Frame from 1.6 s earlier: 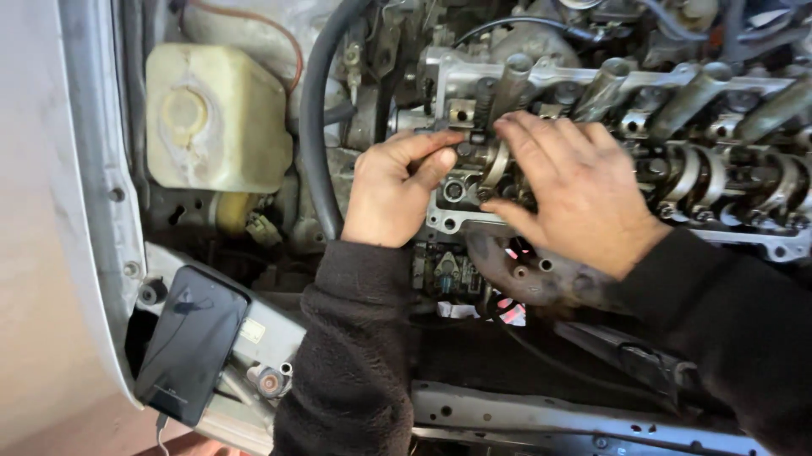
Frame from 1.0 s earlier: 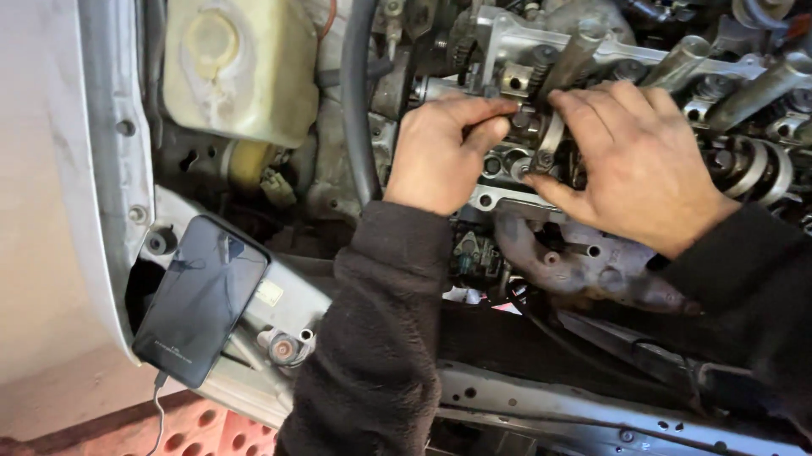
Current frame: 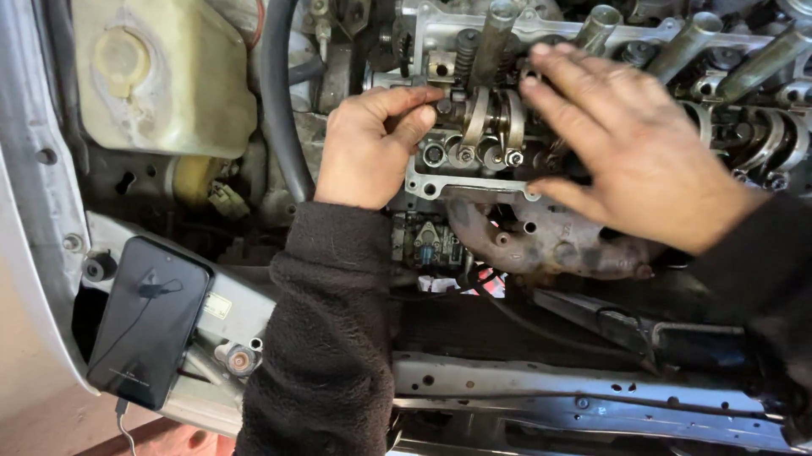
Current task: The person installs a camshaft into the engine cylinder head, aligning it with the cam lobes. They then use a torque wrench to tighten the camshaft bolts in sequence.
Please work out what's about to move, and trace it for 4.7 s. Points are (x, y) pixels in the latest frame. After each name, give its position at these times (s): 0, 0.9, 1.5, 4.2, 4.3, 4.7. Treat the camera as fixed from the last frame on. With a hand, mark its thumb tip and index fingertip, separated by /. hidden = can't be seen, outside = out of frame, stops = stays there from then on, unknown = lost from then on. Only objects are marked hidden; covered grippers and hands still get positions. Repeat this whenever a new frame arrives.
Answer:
rocker arm shaft assembly: (622, 130) (629, 137) (617, 128) (592, 131) (588, 132) (606, 137)
left hand: (433, 116)/(439, 92) (427, 113)/(433, 102) (430, 107)/(435, 92) (438, 109)/(443, 121) (438, 109)/(442, 122) (437, 115)/(449, 104)
right hand: (531, 195)/(527, 83) outside outside unknown

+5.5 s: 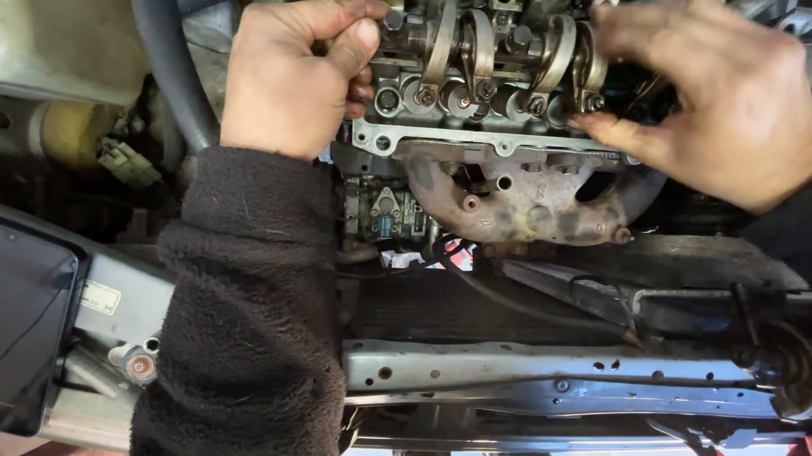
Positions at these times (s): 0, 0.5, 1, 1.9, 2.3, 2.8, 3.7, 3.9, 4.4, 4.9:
rocker arm shaft assembly: (615, 66) (622, 57) (631, 46) (626, 35) outside outside (611, 34) (610, 52) (601, 49) (602, 45)
left hand: (373, 26)/(388, 24) (373, 22)/(388, 8) (373, 16)/(388, 2) (370, 15)/outside (366, 2)/outside outside (351, 25)/(360, 6) (349, 31)/(359, 14) (335, 29)/(343, 15) (342, 18)/(354, 0)
right hand: (586, 116)/(616, 47) (586, 126)/(628, 85) (582, 120)/outside (575, 115)/outside (571, 98)/outside (574, 113)/outside (568, 124)/outside (570, 135)/outside (573, 145)/outside (601, 75)/(610, 37)

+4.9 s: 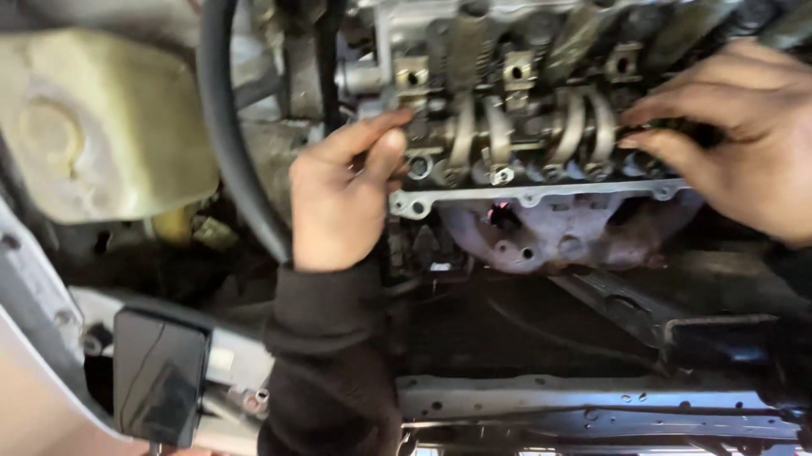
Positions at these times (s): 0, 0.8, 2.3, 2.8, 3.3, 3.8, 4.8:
rocker arm shaft assembly: (624, 133) (667, 126) (638, 129) (674, 122) (622, 128) (643, 135) (643, 128)
left hand: (398, 137)/(405, 116) (405, 135)/(413, 117) (405, 131)/(412, 111) (418, 132)/(423, 111) (433, 149)/(433, 122) (415, 160)/(401, 133) (413, 156)/(406, 116)
right hand: (630, 140)/(636, 111) (527, 202)/(527, 102) (594, 179)/(617, 107) outside outside outside outside

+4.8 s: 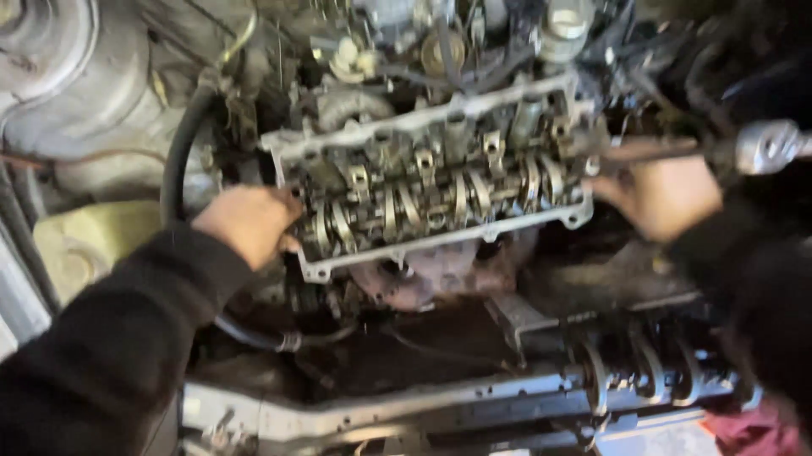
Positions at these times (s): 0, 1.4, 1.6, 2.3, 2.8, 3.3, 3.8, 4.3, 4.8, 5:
rocker arm shaft assembly: (438, 203) (386, 202) (382, 205) (414, 206) (426, 209) (420, 204) (415, 210) (423, 213) (422, 203) (425, 203)
left hand: (291, 246)/(283, 220) (281, 244)/(283, 237) (282, 246)/(282, 238) (286, 255)/(284, 242) (289, 260)/(281, 240) (279, 242)/(282, 236) (283, 243)/(277, 244) (290, 254)/(282, 236) (347, 219)/(343, 219) (349, 214)/(347, 215)
right hand: (592, 186)/(613, 170) (387, 249)/(377, 189) (388, 237)/(375, 191) (472, 224)/(456, 165) (486, 238)/(462, 167) (480, 242)/(457, 164) (491, 206)/(481, 180) (497, 207)/(484, 186) (492, 200)/(482, 182) (492, 200)/(485, 181)

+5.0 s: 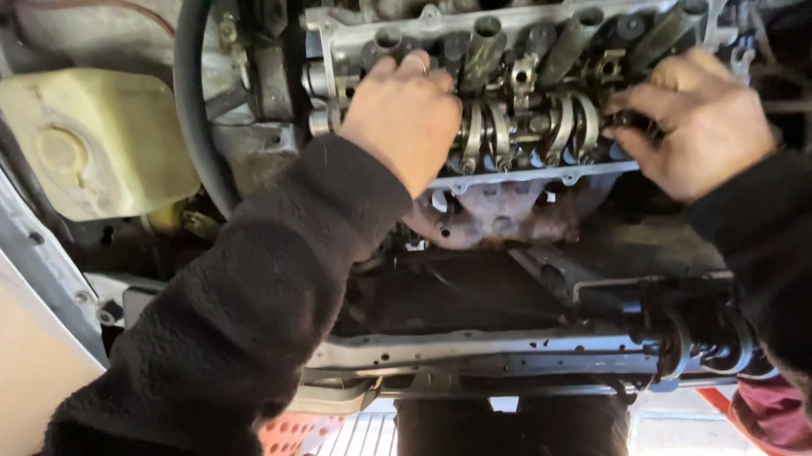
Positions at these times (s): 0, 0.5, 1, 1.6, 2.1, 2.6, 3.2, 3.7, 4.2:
rocker arm shaft assembly: (535, 127) (516, 119) (507, 120) (512, 123) (525, 127) (509, 131) (529, 126) (528, 129) (547, 115)
left hand: (434, 127)/(428, 128) (490, 171)/(489, 84) (519, 185)/(529, 74) (559, 176)/(588, 68) (586, 175)/(619, 58) (614, 168)/(661, 70) (613, 167)/(673, 75) (627, 167)/(683, 74) (633, 186)/(714, 75)
right hand: (617, 134)/(619, 109) (610, 131)/(617, 107) (605, 131)/(612, 108) (608, 130)/(619, 104) (641, 156)/(663, 99) (699, 177)/(721, 139) (668, 158)/(682, 156) (666, 159)/(678, 156) (746, 199)/(810, 195)

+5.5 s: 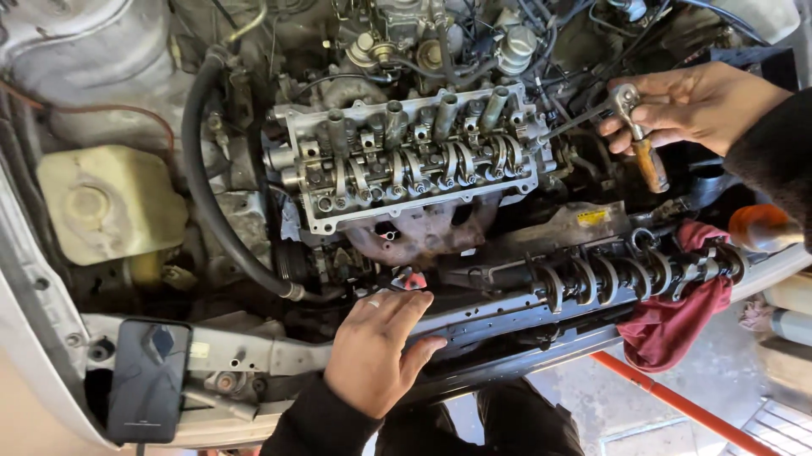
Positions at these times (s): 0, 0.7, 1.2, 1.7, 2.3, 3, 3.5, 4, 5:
orange-handled ratchet wrench with extension: (627, 104) (627, 114) (598, 108) (638, 109) (644, 101) (686, 94) (634, 84) (461, 108) (439, 122)
left hand: (441, 344)/(426, 296) (441, 347)/(428, 302) (462, 357)/(449, 311) (459, 362)/(444, 317) (454, 361)/(435, 320) (446, 374)/(427, 329) (448, 374)/(429, 332) (442, 376)/(423, 331) (446, 324)/(413, 274)
right hand: (637, 115)/(612, 98) (616, 133)/(605, 104) (575, 116)/(581, 105) (649, 95)/(659, 119) (623, 97)/(625, 96) (651, 97)/(664, 88) (599, 105)/(607, 101) (448, 126)/(450, 104) (383, 91)/(396, 111)

